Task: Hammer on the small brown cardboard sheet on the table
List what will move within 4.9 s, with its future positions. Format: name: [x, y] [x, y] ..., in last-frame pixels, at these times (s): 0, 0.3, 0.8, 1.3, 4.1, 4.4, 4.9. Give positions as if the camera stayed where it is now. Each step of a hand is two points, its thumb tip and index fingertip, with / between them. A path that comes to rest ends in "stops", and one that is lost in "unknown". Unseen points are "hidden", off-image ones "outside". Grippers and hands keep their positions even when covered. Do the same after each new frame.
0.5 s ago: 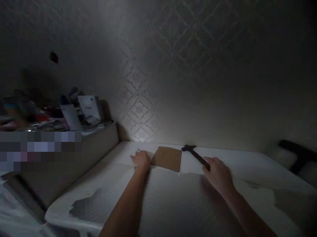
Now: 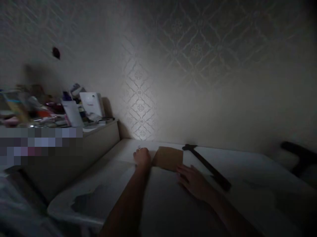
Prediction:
dark-handled hammer: [206, 164] [206, 164] [206, 164] [206, 164] [180, 157] stops
left hand: [146, 153]/[147, 153] [152, 151]/[153, 149] [166, 155]/[167, 154] [166, 156]/[168, 153] [178, 168]/[182, 162] stops
right hand: [178, 177]/[175, 170] [180, 178]/[175, 172] [180, 181]/[175, 172] [180, 182]/[175, 172] [188, 171]/[182, 159] stops

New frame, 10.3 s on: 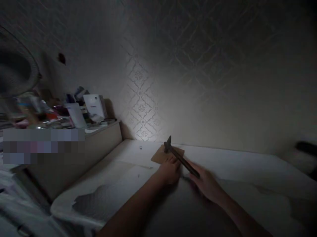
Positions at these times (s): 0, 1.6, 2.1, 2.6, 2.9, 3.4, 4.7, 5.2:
dark-handled hammer: [181, 159] [184, 157] [202, 161] [207, 162] [206, 162] [209, 166] stops
small brown cardboard sheet: [167, 155] [167, 154] [167, 155] [170, 155] [172, 158] [172, 159] [173, 164] [173, 164]
left hand: [180, 170]/[184, 163] [180, 170]/[184, 162] [180, 170]/[182, 162] [185, 172]/[185, 166] [178, 156]/[182, 155] [148, 152]/[146, 148] [144, 153]/[146, 151] [145, 154]/[144, 153]
right hand: [189, 174]/[183, 160] [190, 171]/[185, 160] [201, 165]/[203, 168] [205, 169]/[206, 173] [210, 172]/[208, 173] [181, 177]/[180, 165] [187, 178]/[182, 174] [187, 179]/[182, 173]

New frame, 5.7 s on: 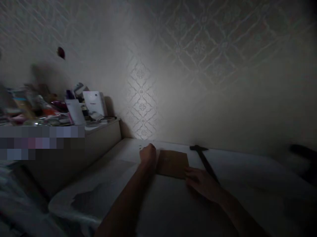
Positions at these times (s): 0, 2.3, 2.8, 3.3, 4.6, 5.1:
dark-handled hammer: [208, 166] [207, 165] [193, 156] [184, 158] stops
small brown cardboard sheet: [173, 164] [175, 165] [172, 156] [172, 156] hidden [172, 156]
left hand: [153, 149]/[153, 149] [171, 181]/[164, 155] [170, 167]/[163, 156] [169, 166]/[164, 152] unknown
right hand: [187, 178]/[181, 175] [203, 167]/[203, 166] [195, 168]/[192, 160] [189, 173]/[185, 161] stops

